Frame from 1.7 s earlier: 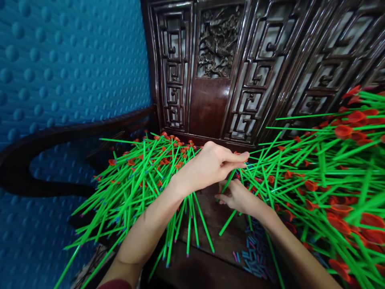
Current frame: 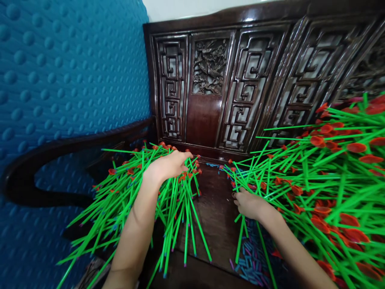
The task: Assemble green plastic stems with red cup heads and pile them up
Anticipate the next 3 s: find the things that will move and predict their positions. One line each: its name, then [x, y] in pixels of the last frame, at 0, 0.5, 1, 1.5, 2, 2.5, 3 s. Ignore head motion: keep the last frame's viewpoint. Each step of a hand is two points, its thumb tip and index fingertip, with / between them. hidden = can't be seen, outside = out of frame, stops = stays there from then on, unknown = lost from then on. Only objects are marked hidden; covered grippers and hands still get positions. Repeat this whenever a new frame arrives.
green stem with red cup head: hidden [236, 193] [235, 157] [219, 148] [210, 149] [199, 151] [202, 155]
small blue plastic tube: hidden hidden hidden hidden hidden [239, 173] [250, 167]
left hand: [185, 168]/[192, 158] [208, 176]/[222, 165] [217, 164]/[228, 151] [213, 155]/[221, 146] [207, 152]/[218, 148] [210, 154]/[221, 150] [215, 159]/[223, 157]
right hand: [240, 204]/[235, 203] [220, 178]/[222, 190] [225, 189]/[227, 192] [250, 217]/[238, 214] [252, 214]/[241, 212] [246, 178]/[244, 179] [255, 170]/[252, 169]

